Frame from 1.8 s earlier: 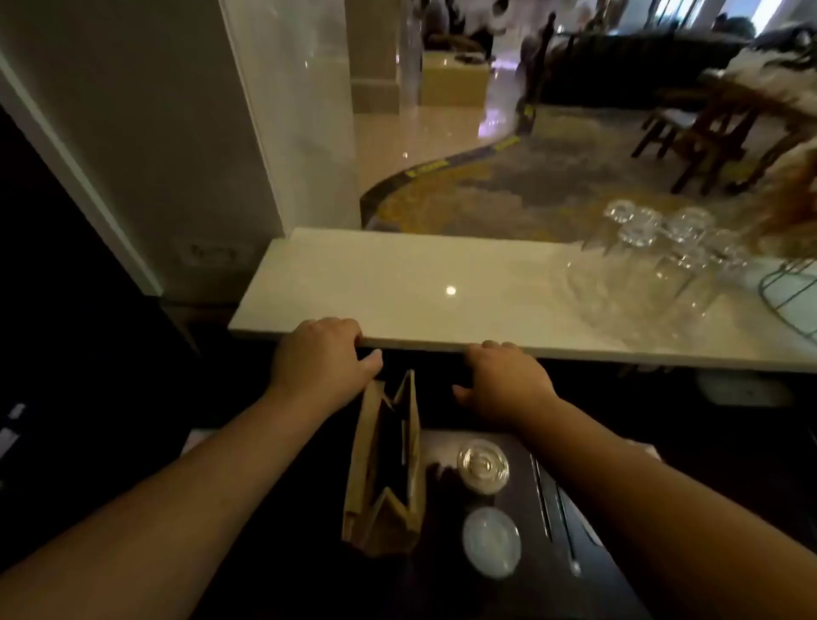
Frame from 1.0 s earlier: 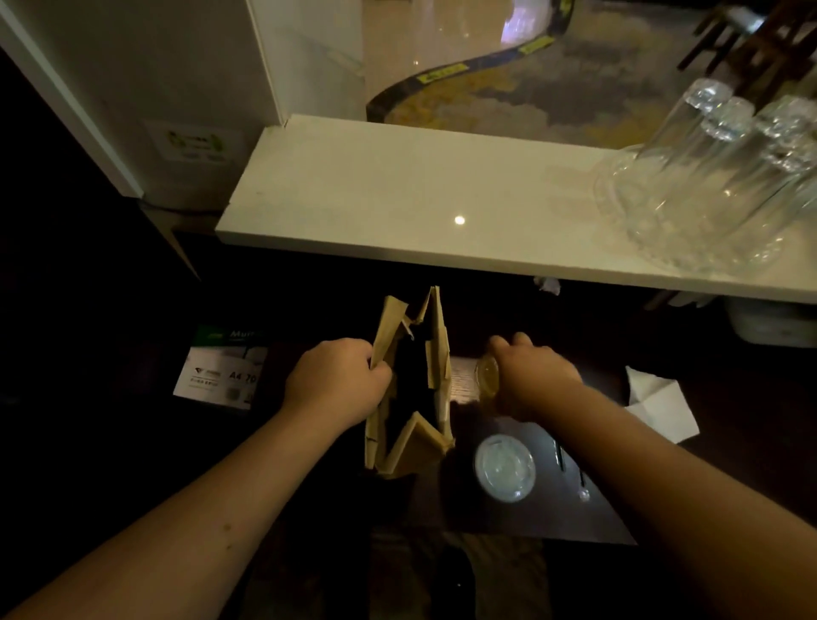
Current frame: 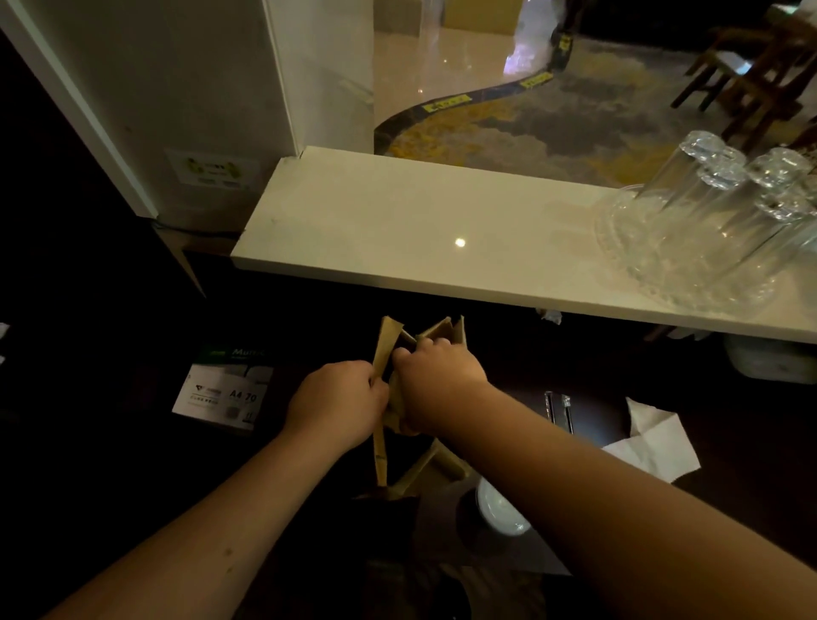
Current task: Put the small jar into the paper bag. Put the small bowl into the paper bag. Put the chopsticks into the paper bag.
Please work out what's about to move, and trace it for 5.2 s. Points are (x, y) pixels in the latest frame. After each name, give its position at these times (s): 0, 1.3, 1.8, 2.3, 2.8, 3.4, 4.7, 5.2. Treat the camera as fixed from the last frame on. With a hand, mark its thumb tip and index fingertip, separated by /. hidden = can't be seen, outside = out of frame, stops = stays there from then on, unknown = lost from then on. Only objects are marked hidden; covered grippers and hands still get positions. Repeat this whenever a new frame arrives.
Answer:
brown paper bag: (420, 412) (401, 405) (395, 405) (401, 396) (402, 394) (402, 403) (406, 405) (398, 403)
small glass jar: (401, 409) (392, 383) stops
small translucent plastic bowl: (503, 508) (499, 496) (491, 433) (383, 409) hidden hidden (390, 435) (390, 435)
pair of dark wrapped chopsticks: (560, 419) (560, 419) (560, 419) (560, 419) (560, 419) (560, 419) (562, 446) (524, 474)
left hand: (376, 374)/(362, 400) (360, 372)/(339, 398) (370, 378)/(341, 399) (358, 377)/(336, 400) (365, 379)/(336, 399) (360, 390)/(334, 408) stops
right hand: (407, 416)/(404, 359) (489, 511)/(497, 441) (487, 476)/(488, 397) (390, 444)/(384, 373) (381, 431)/(376, 403) (385, 440)/(384, 404) (546, 447)/(572, 441) (506, 460)/(518, 465)

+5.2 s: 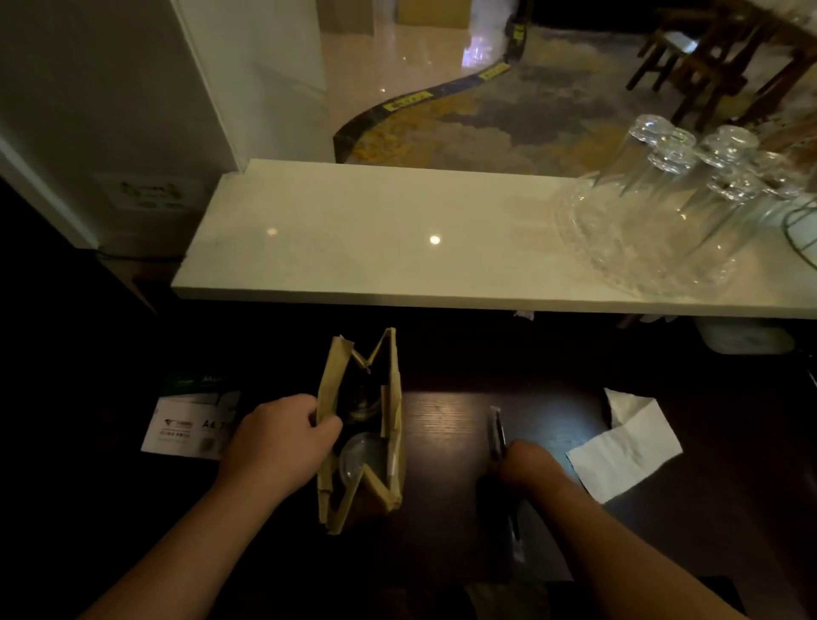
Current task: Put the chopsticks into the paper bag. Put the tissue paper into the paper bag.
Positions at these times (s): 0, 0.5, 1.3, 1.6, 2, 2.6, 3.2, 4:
brown paper bag: (361, 432) (364, 433) (391, 426) (397, 425) (380, 434) (378, 426) (371, 447) (353, 441)
pair of dark wrapped chopsticks: (507, 483) (359, 307) (358, 435) (364, 444) (376, 441) (376, 441) hidden hidden
white tissue paper: (627, 446) (627, 446) (627, 446) (627, 446) (627, 446) (588, 443) (345, 369) (346, 431)
left hand: (329, 414)/(301, 441) (332, 406)/(314, 433) (335, 407)/(322, 429) (354, 403)/(339, 426) (359, 412)/(348, 433) (355, 407)/(344, 428) (328, 400)/(310, 419) (325, 467)/(313, 469)
right hand: (489, 468)/(502, 471) (357, 301)/(361, 295) (388, 438)/(391, 430) (389, 429)/(387, 430) (515, 395)/(524, 390) (564, 440)/(566, 452) (358, 368)/(346, 361) (357, 368)/(366, 348)

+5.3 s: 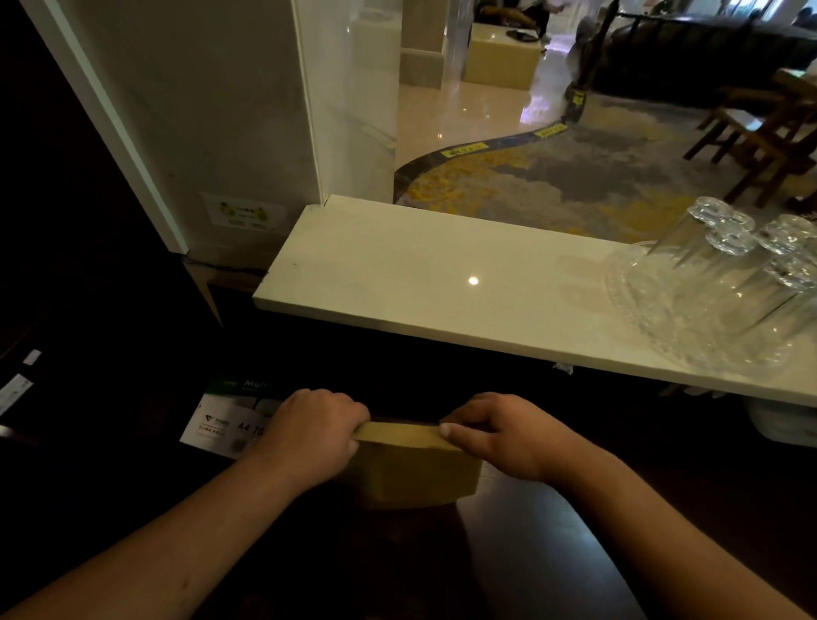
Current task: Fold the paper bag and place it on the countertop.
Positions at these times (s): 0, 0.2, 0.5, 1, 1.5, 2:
brown paper bag: (411, 463) (414, 465) (411, 461) (466, 331) (503, 229) (498, 236)
left hand: (357, 430)/(364, 423) (390, 451)/(367, 431) (367, 420)/(358, 422) (401, 249)/(395, 250) (460, 151)/(453, 156) (454, 158)/(449, 164)
right hand: (445, 430)/(443, 423) (457, 435)/(458, 428) (470, 427)/(473, 434) (562, 288)/(579, 296) (604, 183)/(592, 185) (586, 186)/(576, 188)

